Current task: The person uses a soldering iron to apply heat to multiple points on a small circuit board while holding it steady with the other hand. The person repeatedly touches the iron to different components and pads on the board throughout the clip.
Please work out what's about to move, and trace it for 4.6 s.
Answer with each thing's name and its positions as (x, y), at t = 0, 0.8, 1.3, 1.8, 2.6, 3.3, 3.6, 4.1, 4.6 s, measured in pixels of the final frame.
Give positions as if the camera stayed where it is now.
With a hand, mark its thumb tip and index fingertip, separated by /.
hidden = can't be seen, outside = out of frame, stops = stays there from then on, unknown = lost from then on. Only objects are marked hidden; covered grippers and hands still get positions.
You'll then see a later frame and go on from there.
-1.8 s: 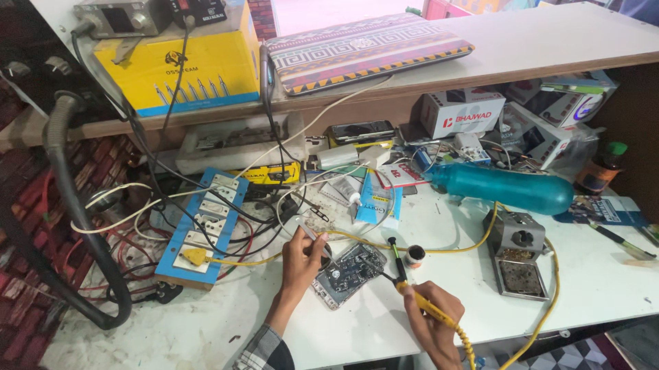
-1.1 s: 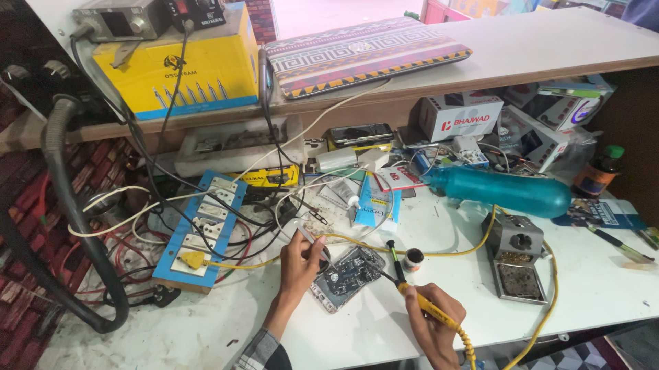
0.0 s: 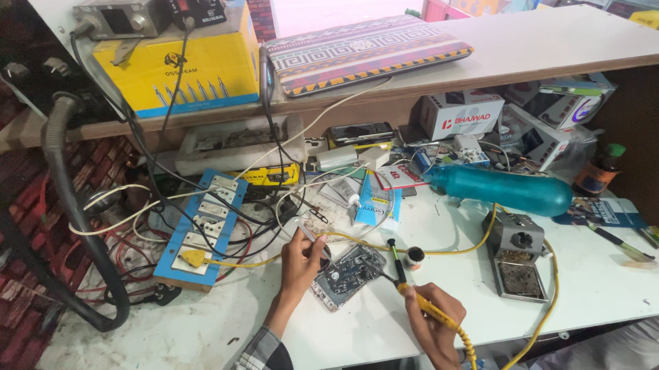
right hand: (409, 289)/(412, 292) (398, 294)/(403, 293) (401, 292)/(405, 294) (397, 295)/(401, 296) (398, 294)/(404, 296) (396, 295)/(403, 300) (397, 294)/(403, 299) (400, 292)/(403, 294) (401, 290)/(405, 296)

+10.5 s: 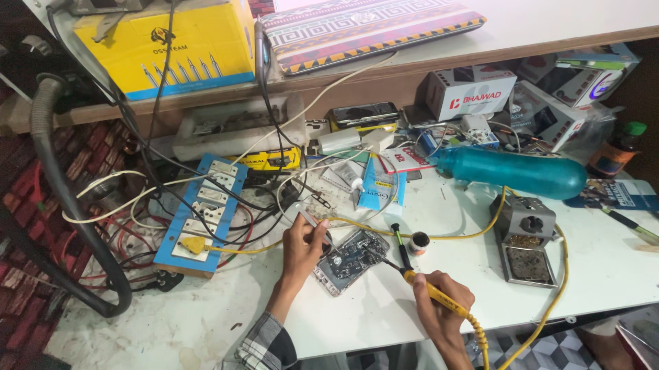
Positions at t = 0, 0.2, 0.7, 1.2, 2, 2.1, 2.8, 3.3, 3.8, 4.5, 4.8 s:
yellow soldering iron: (430, 290) (437, 287) (419, 292) (408, 293) (401, 300) (402, 301) (401, 303) (400, 301) (425, 292) (426, 288) (419, 293)
right hand: (419, 273)/(423, 285) (427, 273)/(428, 281) (406, 281)/(411, 285) (395, 285)/(403, 288) (389, 293)/(395, 290) (389, 293)/(395, 289) (387, 294)/(393, 289) (390, 291)/(398, 292) (412, 278)/(418, 281) (411, 271)/(415, 277) (405, 277)/(412, 284)

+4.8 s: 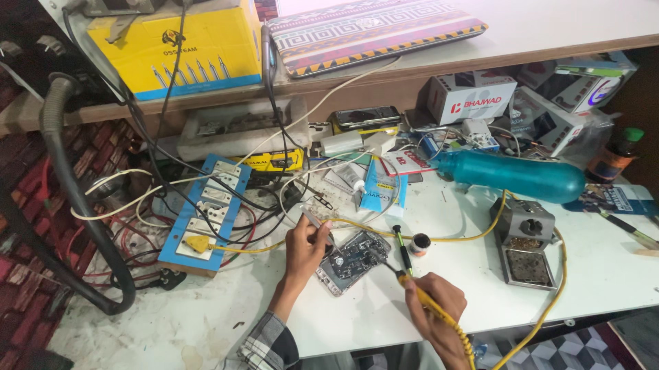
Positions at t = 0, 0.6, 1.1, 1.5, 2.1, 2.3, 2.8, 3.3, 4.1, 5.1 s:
yellow soldering iron: (420, 294) (418, 294) (421, 294) (416, 298) (417, 296) (414, 299) (414, 299) (417, 296) (425, 295) (453, 289)
right hand: (407, 278)/(413, 286) (405, 280)/(412, 284) (407, 279)/(415, 287) (405, 279)/(411, 289) (405, 279)/(411, 288) (401, 282)/(408, 290) (400, 283)/(406, 290) (405, 280)/(411, 289) (412, 279)/(420, 287) (447, 276)/(448, 284)

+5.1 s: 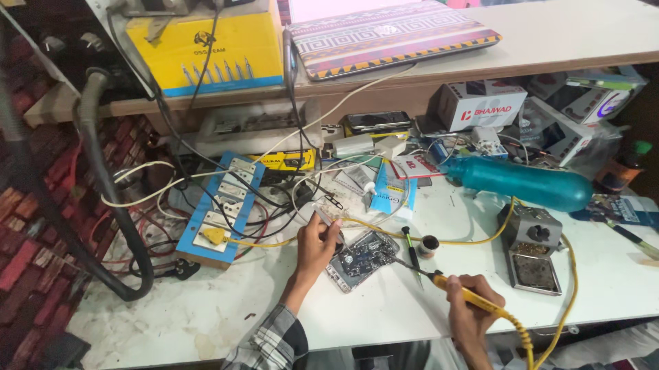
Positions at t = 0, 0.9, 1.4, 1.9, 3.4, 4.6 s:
yellow soldering iron: (459, 291) (460, 268) (464, 278) (466, 273) (463, 289) (438, 277)
right hand: (454, 278)/(455, 286) (450, 257)/(451, 270) (456, 265)/(458, 277) (458, 261)/(458, 274) (457, 276)/(458, 286) (427, 265)/(428, 273)

